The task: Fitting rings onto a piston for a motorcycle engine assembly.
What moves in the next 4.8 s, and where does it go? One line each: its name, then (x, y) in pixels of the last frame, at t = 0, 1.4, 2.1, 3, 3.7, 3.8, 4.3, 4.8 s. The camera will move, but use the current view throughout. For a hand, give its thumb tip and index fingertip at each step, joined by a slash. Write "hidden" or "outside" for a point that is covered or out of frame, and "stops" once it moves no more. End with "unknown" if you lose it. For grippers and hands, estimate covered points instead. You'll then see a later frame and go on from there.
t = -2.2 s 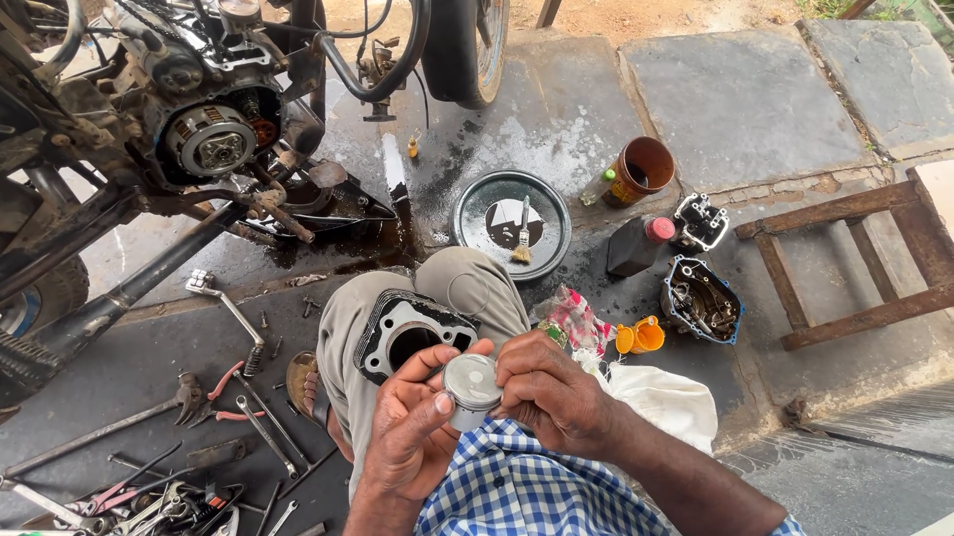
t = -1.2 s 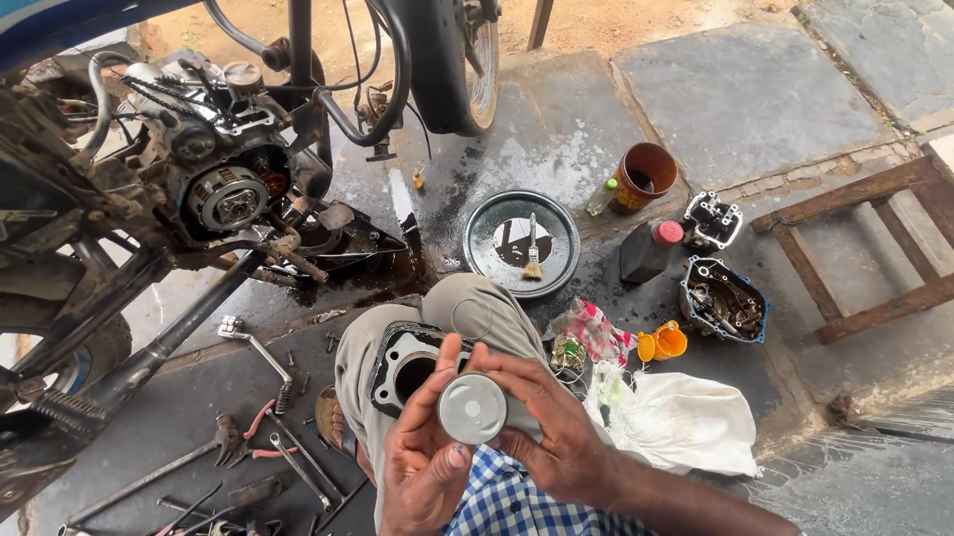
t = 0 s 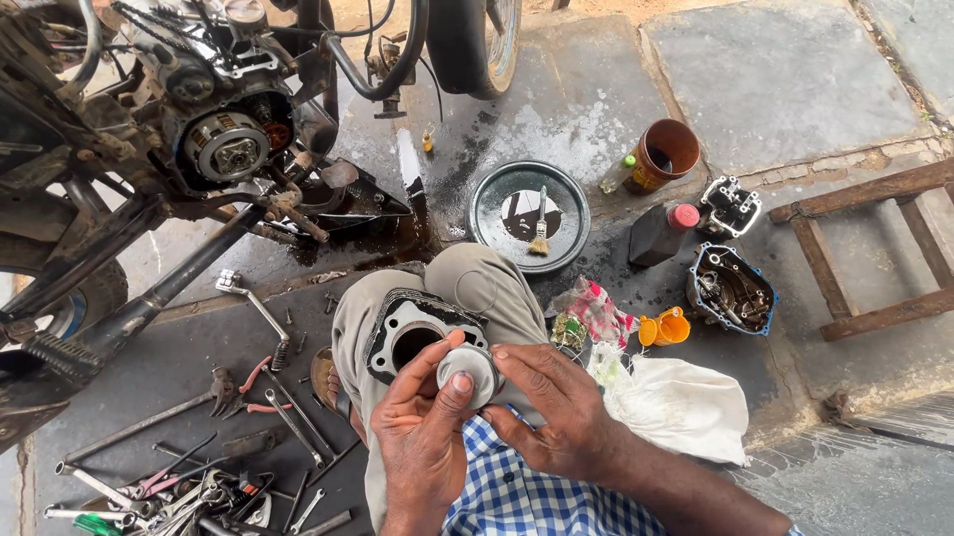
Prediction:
silver piston: (467, 377) (507, 391) (516, 405) (514, 404) (517, 406) (516, 406) (519, 407) (528, 401)
left hand: (458, 377)/(449, 341) (480, 407)/(485, 381) (491, 418)/(498, 391) (493, 415)/(497, 390) (496, 420)/(500, 393) (494, 419)/(499, 392) (498, 420)/(502, 395) (508, 425)/(509, 385)
right hand: (488, 416)/(497, 361) (533, 406)/(524, 358) (537, 416)/(528, 376) (534, 416)/(526, 381) (537, 412)/(530, 380) (537, 412)/(530, 380) (540, 414)/(529, 383) (551, 418)/(547, 374)

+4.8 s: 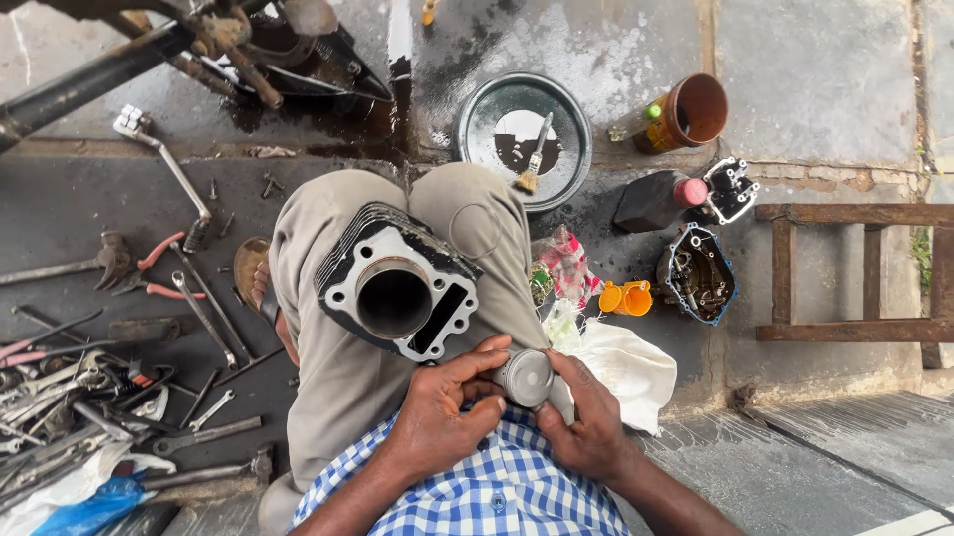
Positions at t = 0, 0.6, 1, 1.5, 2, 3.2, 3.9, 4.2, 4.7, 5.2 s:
silver piston: (525, 377) (554, 336) (566, 332) (592, 376) (586, 379) (600, 414) (593, 401) (586, 397) (579, 380) (580, 376)
left hand: (498, 401)/(507, 355) (529, 350)/(544, 300) (533, 324)/(565, 299) (535, 328)/(578, 340) (539, 333)/(575, 359) (558, 408)/(577, 351) (554, 405)/(566, 345) (554, 412)/(564, 344) (536, 361)/(574, 341) (532, 348)/(577, 352)
right hand: (544, 398)/(555, 353) (583, 382)/(578, 317) (619, 357)/(610, 315) (643, 433)/(610, 310) (632, 418)/(609, 289) (633, 468)/(640, 361) (626, 457)/(641, 346) (622, 451)/(625, 321) (623, 423)/(610, 277) (620, 422)/(611, 272)

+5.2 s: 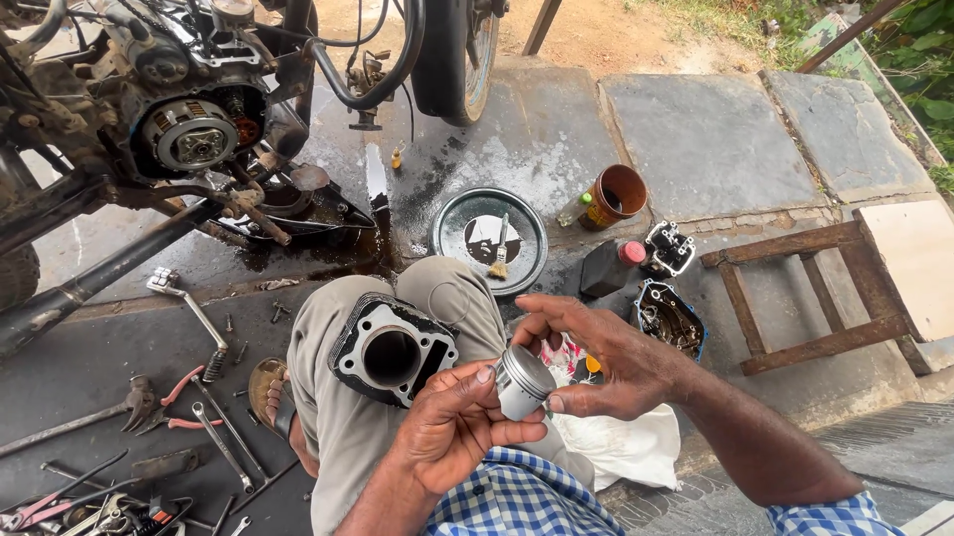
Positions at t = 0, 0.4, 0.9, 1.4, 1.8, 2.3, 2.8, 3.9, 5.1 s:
silver piston: (522, 383) (521, 382) (517, 366) (522, 380) (526, 388) (525, 403) (525, 404) (517, 405) (511, 402)
left hand: (483, 370)/(524, 371) (480, 364)/(523, 368) (532, 415)/(493, 349) (490, 372)/(510, 354) (505, 398)/(505, 360) (509, 421)/(506, 373) (519, 441)/(506, 384) (523, 444)/(504, 400) (518, 439)/(497, 397)
right hand: (553, 407)/(522, 296) (552, 404)/(518, 296) (544, 388)/(527, 284) (551, 409)/(533, 308) (559, 423)/(535, 325) (556, 430)/(546, 351) (553, 431)/(550, 370) (555, 436)/(551, 360) (546, 431)/(544, 363)

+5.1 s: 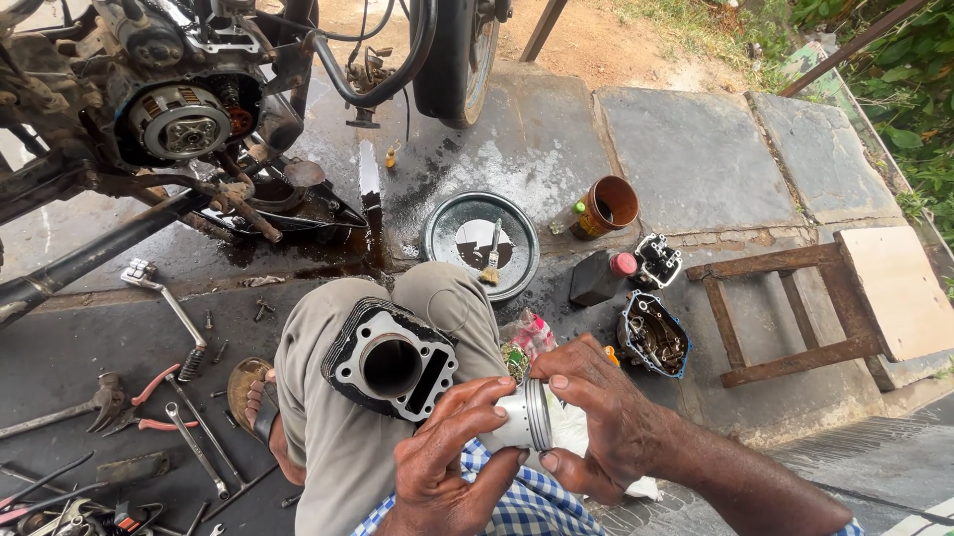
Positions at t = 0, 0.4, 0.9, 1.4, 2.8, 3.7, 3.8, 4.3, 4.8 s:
silver piston: (517, 417) (505, 404) (517, 401) (513, 385) (484, 378) (466, 375) (466, 375) stops
left hand: (521, 454)/(504, 411) (504, 438)/(486, 397) (511, 436)/(493, 395) (504, 421)/(484, 373) (449, 374)/(496, 360) (431, 382)/(476, 353) (432, 383)/(468, 351) (472, 405)/(441, 350) (477, 406)/(441, 356)
right hand: (551, 447)/(557, 380) (545, 445)/(559, 365) (543, 453)/(554, 351) (548, 445)/(558, 334) (558, 391)/(535, 349) (545, 357)/(538, 337) (527, 354)/(523, 331) (494, 408)/(494, 359) (532, 367)/(523, 338)

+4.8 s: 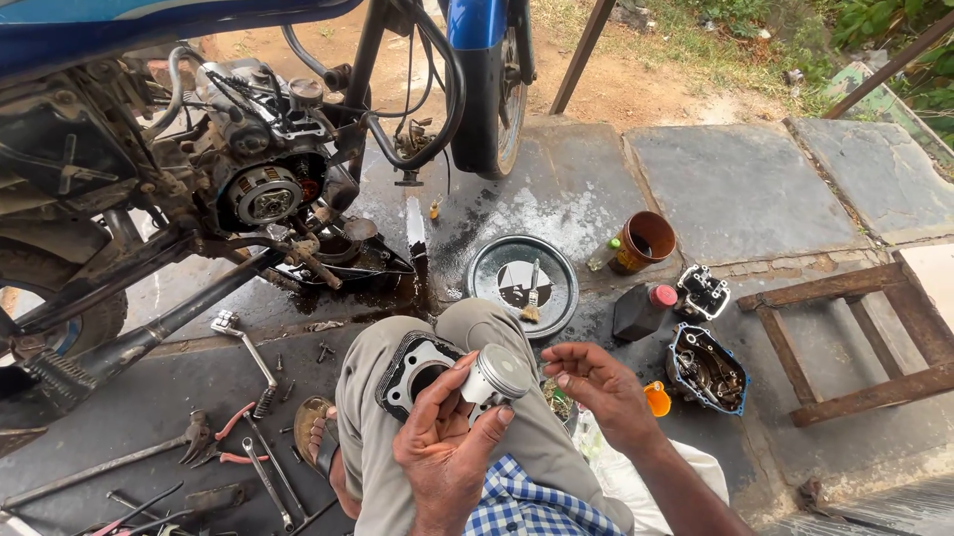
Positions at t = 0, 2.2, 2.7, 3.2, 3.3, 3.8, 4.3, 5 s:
silver piston: (495, 378) hidden (450, 477) (445, 499) (452, 495) (487, 469) (476, 477) (497, 434)
thin metal piston ring: hidden hidden (521, 347) (556, 359) (563, 362) (537, 424) (541, 453) (507, 429)
right hand: (560, 382)/(550, 355) (587, 382)/(589, 373) (557, 360)/(540, 342) (564, 366)/(561, 357) (581, 361)/(578, 355) (575, 429)/(568, 427) (583, 435)/(575, 432) (552, 421)/(537, 408)

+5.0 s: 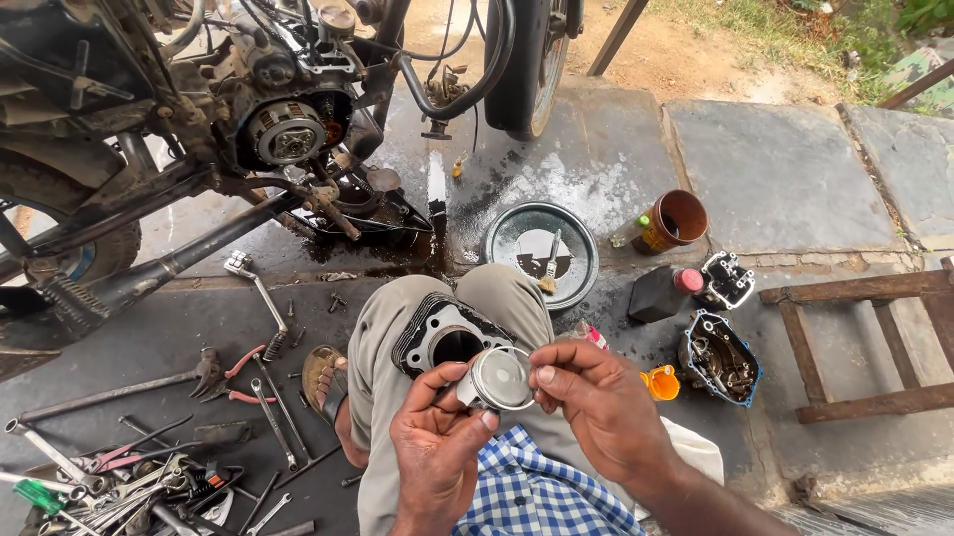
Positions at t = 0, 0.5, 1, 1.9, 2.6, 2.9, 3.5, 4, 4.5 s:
silver piston: (496, 381) (499, 383) (500, 386) (500, 381) (507, 384) (503, 381) (509, 409) (513, 415) (523, 396)
thin metal piston ring: (507, 377) (519, 374) (511, 376) (511, 373) (519, 373) (522, 370) (535, 379) (536, 378) (528, 389)
left hand: (486, 415)/(465, 367) (495, 420)/(473, 358) (510, 416)/(476, 375) (506, 415)/(480, 362) (471, 387)/(518, 364) (461, 380)/(513, 366) (465, 403)/(530, 372) (468, 404)/(533, 367) (484, 382)/(532, 381)
right hand: (550, 374)/(537, 361) (547, 406)/(546, 388) (533, 404)/(536, 391) (541, 398)/(544, 385) (549, 398)/(550, 385) (549, 399)/(552, 384) (564, 416)/(568, 402) (572, 412)/(572, 397) (559, 402)/(555, 385)

